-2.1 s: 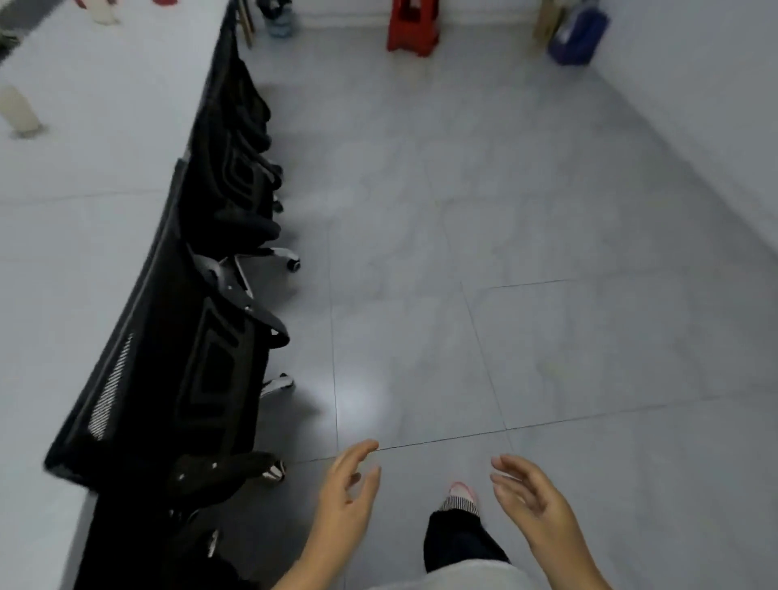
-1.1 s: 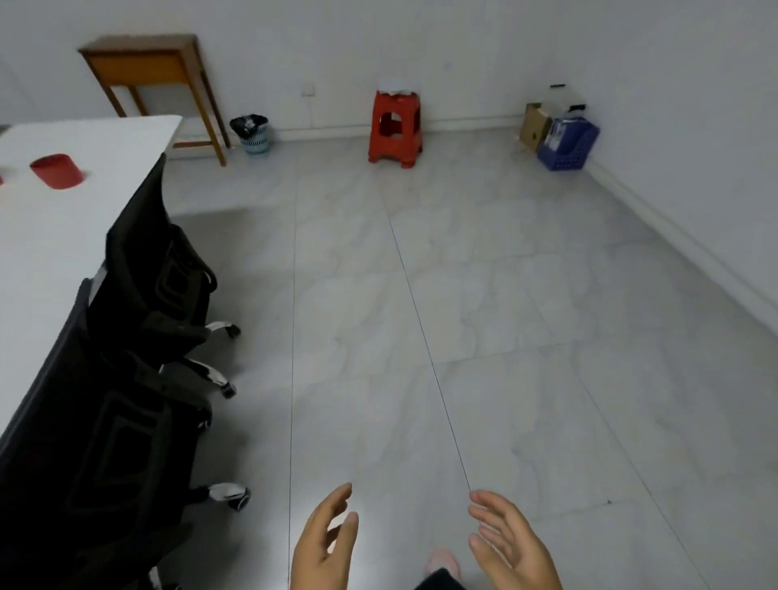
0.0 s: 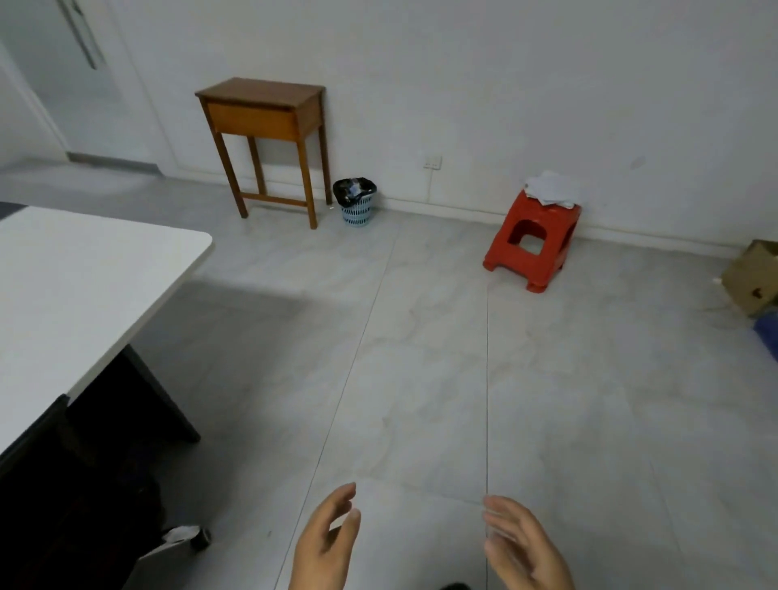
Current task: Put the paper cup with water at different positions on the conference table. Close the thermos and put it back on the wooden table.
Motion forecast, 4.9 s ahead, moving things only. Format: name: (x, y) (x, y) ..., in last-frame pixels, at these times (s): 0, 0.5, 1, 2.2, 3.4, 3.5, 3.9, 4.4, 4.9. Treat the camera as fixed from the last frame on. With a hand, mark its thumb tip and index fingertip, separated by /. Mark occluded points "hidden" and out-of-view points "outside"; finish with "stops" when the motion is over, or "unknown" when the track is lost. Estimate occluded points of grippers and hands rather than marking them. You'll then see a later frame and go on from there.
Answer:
red thermos with handle: outside outside outside outside outside outside outside outside (30, 277)
left hand: (358, 515)/(364, 498) (343, 307)/(342, 296) (259, 225)/(255, 217) (107, 237)/(88, 230) outside outside outside outside (57, 242)/(50, 241)
right hand: (480, 555)/(481, 523) (413, 282)/(407, 263) (300, 196)/(292, 185) (89, 206)/(73, 203) outside outside outside outside outside

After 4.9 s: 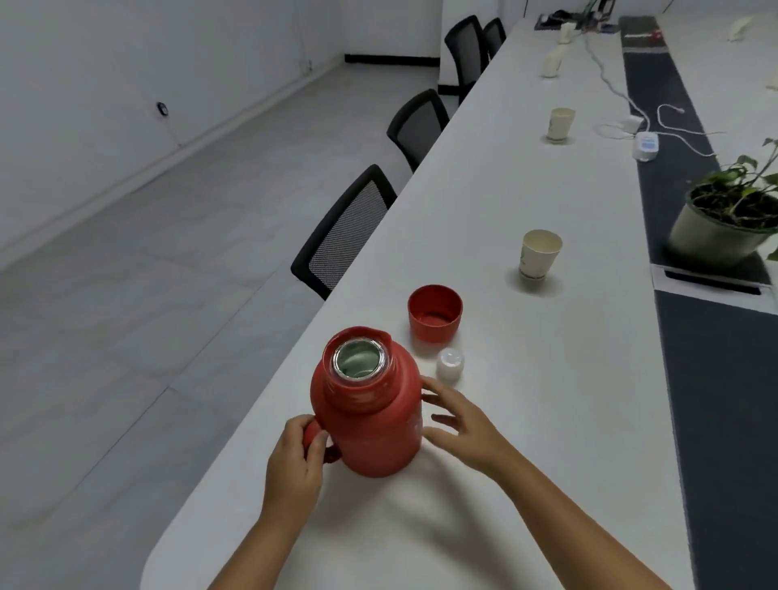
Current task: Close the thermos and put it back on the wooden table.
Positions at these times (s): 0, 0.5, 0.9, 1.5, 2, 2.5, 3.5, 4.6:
red thermos with handle: (368, 405) (373, 401) (373, 405) (369, 408) (366, 410) (364, 410) (358, 397) (306, 409)
white thermos stopper: (450, 362) (444, 367) (454, 370) (376, 339) (371, 347) (377, 350) (367, 355) hidden
red cup-shaped thermos lid: (434, 313) (434, 313) (434, 313) (434, 313) (434, 313) (434, 313) (451, 296) (345, 348)
left hand: (319, 431)/(321, 423) (317, 429)/(316, 421) (319, 425)/(317, 421) (326, 409)/(316, 409) (323, 408)/(314, 406) (323, 408)/(313, 406) (304, 398)/(305, 391) (309, 377)/(323, 307)
right hand: (415, 430)/(410, 379) (430, 380)/(442, 355) (429, 393)/(435, 330) (346, 341)/(351, 307) (343, 351)/(342, 319) (344, 358)/(346, 329) (466, 319)/(456, 312) (334, 360)/(341, 306)

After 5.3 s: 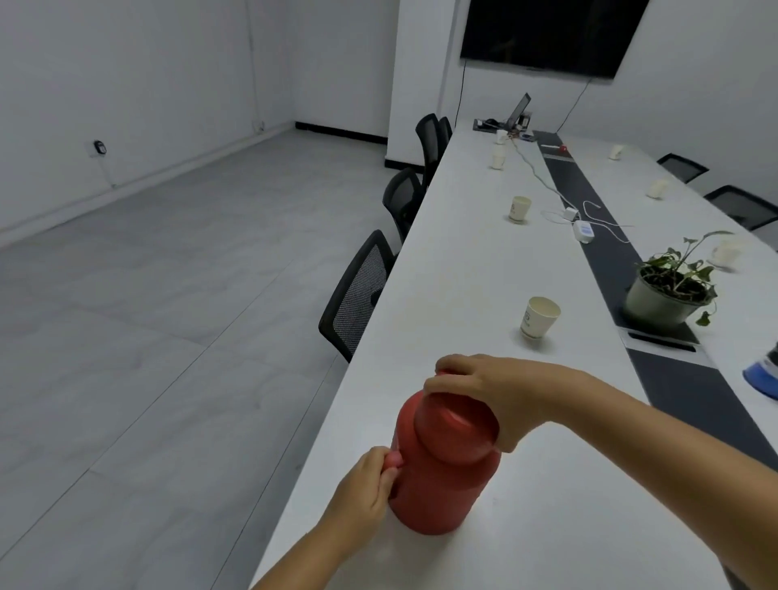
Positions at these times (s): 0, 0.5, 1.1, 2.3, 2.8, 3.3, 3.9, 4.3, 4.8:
red thermos with handle: (441, 472) (444, 474) (446, 476) (445, 484) (448, 493) (444, 490) (441, 484) (451, 489) (455, 496)
red cup-shaped thermos lid: (457, 423) (451, 419) (456, 418) (461, 428) (464, 434) (457, 426) (458, 424) (469, 434) (472, 442)
left hand: (392, 463)/(402, 465) (397, 470)/(405, 474) (400, 472)/(412, 476) (396, 472)/(406, 477) (399, 481)/(409, 486) (399, 491)/(408, 495) (408, 505)/(413, 516) (409, 502)/(412, 511) (415, 510)/(419, 520)
right hand: (493, 443)/(420, 391) (451, 456)/(425, 373) (465, 462)/(430, 371) (482, 467)/(417, 396) (466, 475)/(429, 392) (435, 463)/(435, 374) (441, 464)/(451, 376) (435, 387)/(489, 404) (440, 378)/(493, 404)

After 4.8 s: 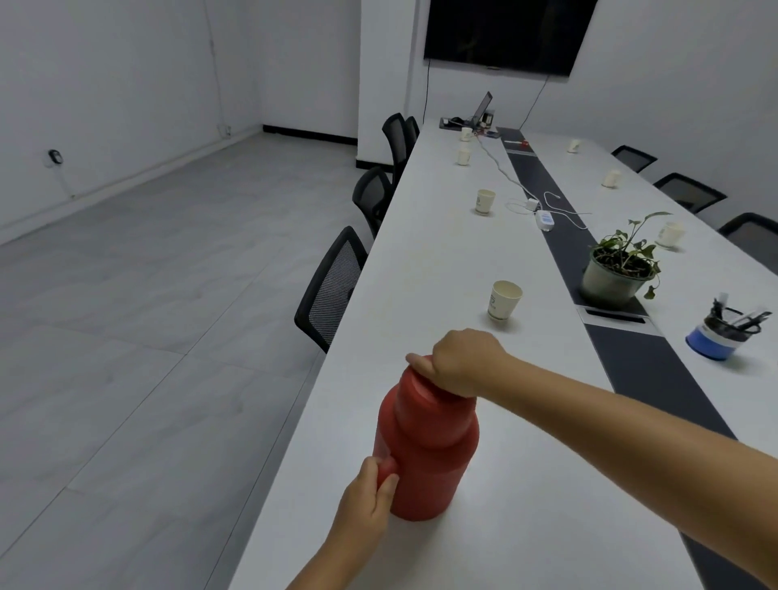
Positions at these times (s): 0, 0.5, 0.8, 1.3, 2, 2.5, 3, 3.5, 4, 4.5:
red thermos with handle: (425, 457) (429, 463) (432, 466) (424, 466) (433, 461) outside hidden hidden hidden hidden
red cup-shaped thermos lid: (435, 403) (440, 407) (439, 413) (433, 410) (432, 413) outside hidden hidden hidden hidden
left hand: (390, 474)/(393, 480) (393, 475)/(393, 480) (395, 472)/(393, 486) (386, 470)/(386, 482) (385, 487)/(386, 494) outside unknown
right hand: (405, 350)/(453, 369) (409, 368)/(463, 365) (405, 411)/(418, 366) (410, 419)/(414, 368) (460, 498)/(447, 400) outside unknown

